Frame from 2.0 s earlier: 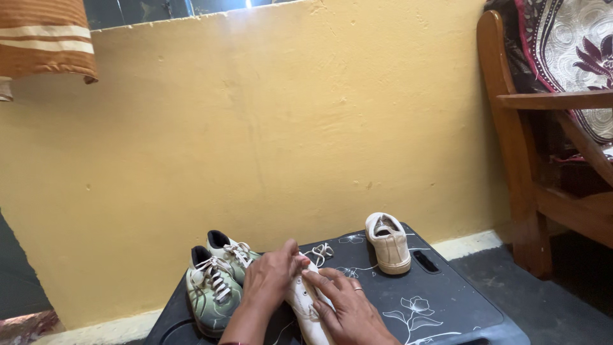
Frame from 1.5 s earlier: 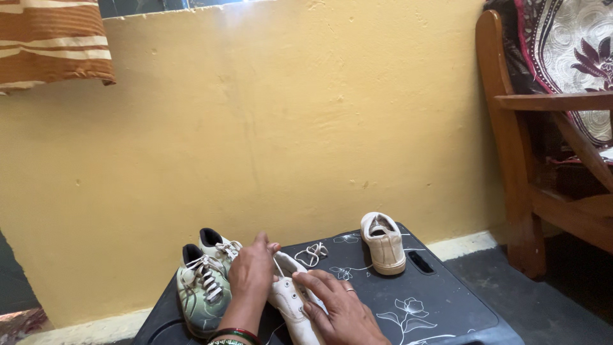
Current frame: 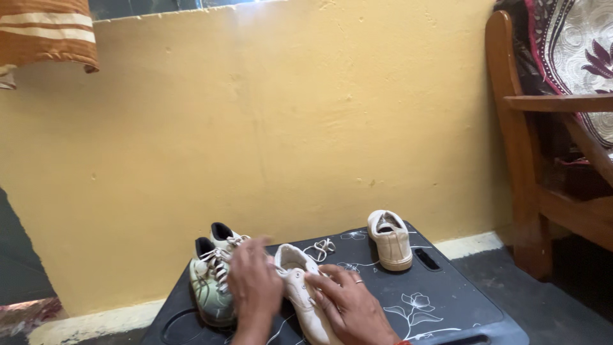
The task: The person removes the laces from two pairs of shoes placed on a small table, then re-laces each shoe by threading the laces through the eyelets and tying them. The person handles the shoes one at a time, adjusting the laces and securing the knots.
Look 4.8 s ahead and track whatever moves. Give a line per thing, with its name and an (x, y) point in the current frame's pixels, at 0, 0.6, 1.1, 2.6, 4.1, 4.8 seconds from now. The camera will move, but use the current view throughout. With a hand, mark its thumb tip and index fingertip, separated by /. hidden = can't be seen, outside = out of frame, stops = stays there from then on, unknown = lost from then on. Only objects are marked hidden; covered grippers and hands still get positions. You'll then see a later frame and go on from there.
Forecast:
white shoelace of canvas shoe: (279, 272) (246, 295) (248, 296) (318, 294) (332, 275) (353, 247)
left hand: (271, 259)/(267, 246) (310, 308)/(313, 276) (311, 307)/(312, 280) (313, 297)/(306, 288) (315, 305)/(312, 289) (303, 301)/(296, 276)
right hand: (318, 296)/(308, 278) (320, 305)/(320, 295) (324, 307)/(332, 306) (321, 303)/(315, 283) (334, 276)/(331, 273) (359, 236)/(345, 251)

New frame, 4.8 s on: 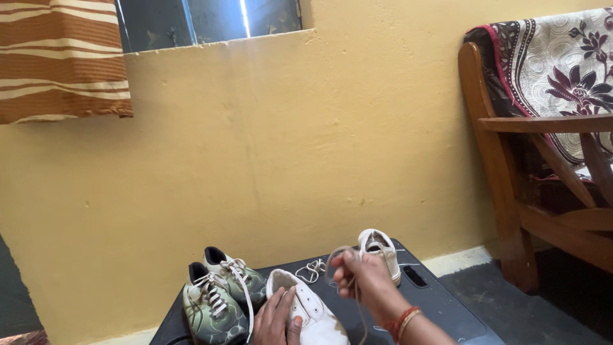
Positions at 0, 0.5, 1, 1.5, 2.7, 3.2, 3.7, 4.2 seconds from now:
white shoelace of canvas shoe: (343, 261) (345, 221) (339, 302) (342, 293) (349, 303) (329, 298) (318, 287) (296, 272)
left hand: (298, 316)/(291, 291) (298, 315)/(283, 288) (299, 314)/(285, 287) (297, 316)/(284, 284) (303, 313)/(284, 286) (303, 313)/(275, 284) (302, 311)/(276, 286) (300, 310)/(274, 289)
right hand: (348, 251)/(336, 265) (332, 218)/(331, 226) (330, 290)/(353, 292) (344, 288)/(354, 290) (359, 327)/(360, 284) (344, 310)/(345, 309) (339, 299)/(329, 300) (305, 259)/(309, 260)

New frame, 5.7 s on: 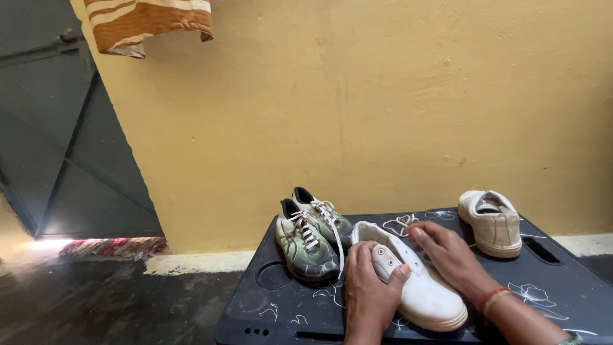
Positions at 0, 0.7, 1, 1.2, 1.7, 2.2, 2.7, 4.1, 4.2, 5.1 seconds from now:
white canvas shoe: (409, 276) (405, 277) (411, 275) (407, 264) (419, 228) (466, 254) (466, 249) (468, 229) (468, 227) (471, 225)
white canvas shoe: (490, 223) (483, 217) (484, 210) (484, 211) (506, 221) (516, 225) (509, 225) (513, 220) (513, 217) (518, 214)
left hand: (406, 268)/(375, 245) (376, 262)/(376, 241) (389, 261)/(379, 246) (398, 256)/(385, 245) (409, 219)/(398, 222) (476, 219)/(460, 210) (486, 262)/(419, 227) (479, 252)/(439, 224) (477, 252)/(444, 230) (481, 253)/(446, 227)
right hand: (415, 231)/(409, 232) (481, 246)/(477, 211) (490, 247)/(483, 216) (492, 245)/(484, 216) (492, 243)/(484, 224) (502, 241)/(489, 226) (501, 239)/(512, 216) (493, 234)/(531, 203) (496, 236)/(533, 205) (504, 235)/(547, 203)

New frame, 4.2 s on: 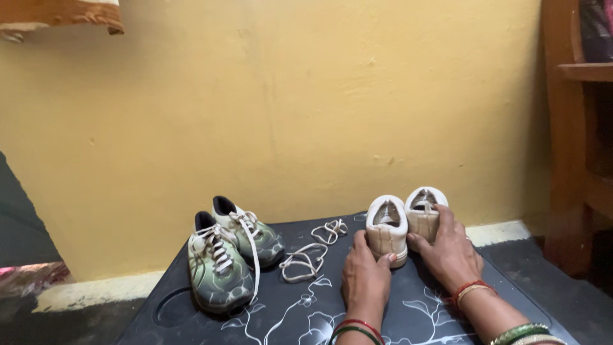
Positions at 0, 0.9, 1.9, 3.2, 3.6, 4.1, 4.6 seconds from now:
white canvas shoe: (387, 230) (393, 225) (392, 215) (403, 225) stops
white shoelace of canvas shoe: (304, 263) (304, 263) (304, 263) (299, 241) (305, 237) (305, 243) (309, 236)
left hand: (393, 256)/(364, 236) (398, 255)/(368, 231) (378, 255)/(369, 248) (320, 263)/(319, 252) (310, 259)/(307, 250) (321, 270)/(318, 250) (318, 258)/(307, 253)
right hand: (411, 237)/(441, 206) (418, 237)/(453, 203) (383, 256)/(376, 219) (338, 278)/(327, 263) (339, 283)/(337, 274) stops

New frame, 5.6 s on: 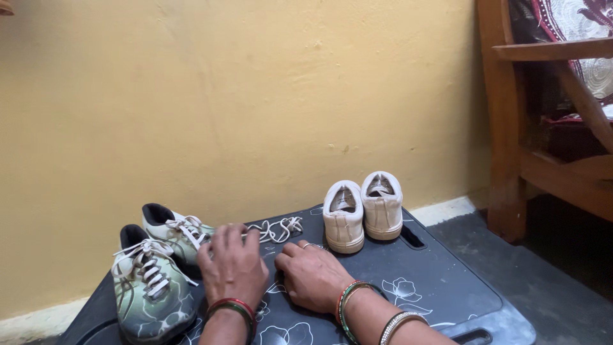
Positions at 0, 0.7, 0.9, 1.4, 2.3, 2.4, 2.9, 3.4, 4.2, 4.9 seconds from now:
green and white sneaker: (151, 286) (159, 288) (157, 290) (158, 287) (308, 291) (310, 295) (310, 305) (303, 314) outside outside
white shoelace of green sneaker: (149, 265) (149, 265) (160, 257) (144, 251) (280, 295) (286, 297) (288, 335) (291, 286) (260, 278) (254, 282)
left hand: (252, 252)/(252, 235) (163, 266)/(148, 241) (170, 267)/(147, 242) (149, 231)/(128, 237) (252, 242)/(258, 260) (260, 254)/(263, 260) (265, 280)/(270, 286) (274, 250)/(276, 251) (233, 256)/(237, 258) (193, 274)/(199, 266)
right hand: (288, 278)/(287, 272) (286, 277)/(286, 272) (286, 277)/(286, 272) (288, 282)/(286, 276) (372, 202)/(322, 232) (347, 218)/(325, 235) (334, 232)/(328, 234) (299, 266)/(294, 240) (275, 276)/(271, 276) (276, 284)/(273, 281)

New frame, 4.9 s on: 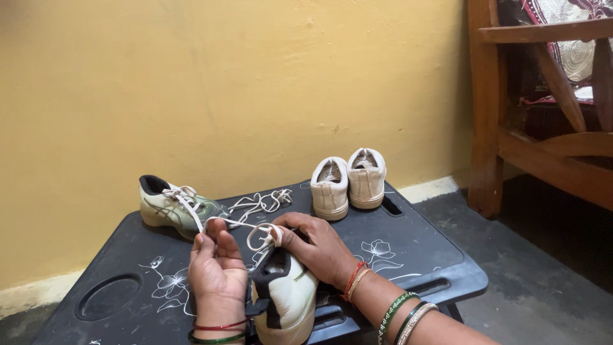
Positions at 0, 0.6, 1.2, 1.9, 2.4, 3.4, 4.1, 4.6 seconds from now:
green and white sneaker: (284, 287) (284, 285) (284, 266) (284, 257) (282, 256) (285, 263) (284, 269) (286, 275)
white shoelace of green sneaker: (255, 233) (274, 228) (265, 224) (256, 231) (256, 228) (273, 218) (262, 224) (253, 234)
left hand: (200, 232)/(204, 226) (255, 209)/(269, 204) (247, 217)/(262, 220) (219, 229)/(229, 231) (221, 230)/(216, 231) (272, 224)/(275, 233) (244, 212)/(253, 219) (187, 236)/(198, 240)
right hand: (274, 230)/(271, 232) (274, 229)/(271, 229) (277, 222)/(276, 229) (280, 225)/(283, 235) (279, 224)/(283, 236) (281, 223)/(289, 236) (276, 224)/(281, 229) (274, 227)/(279, 227)

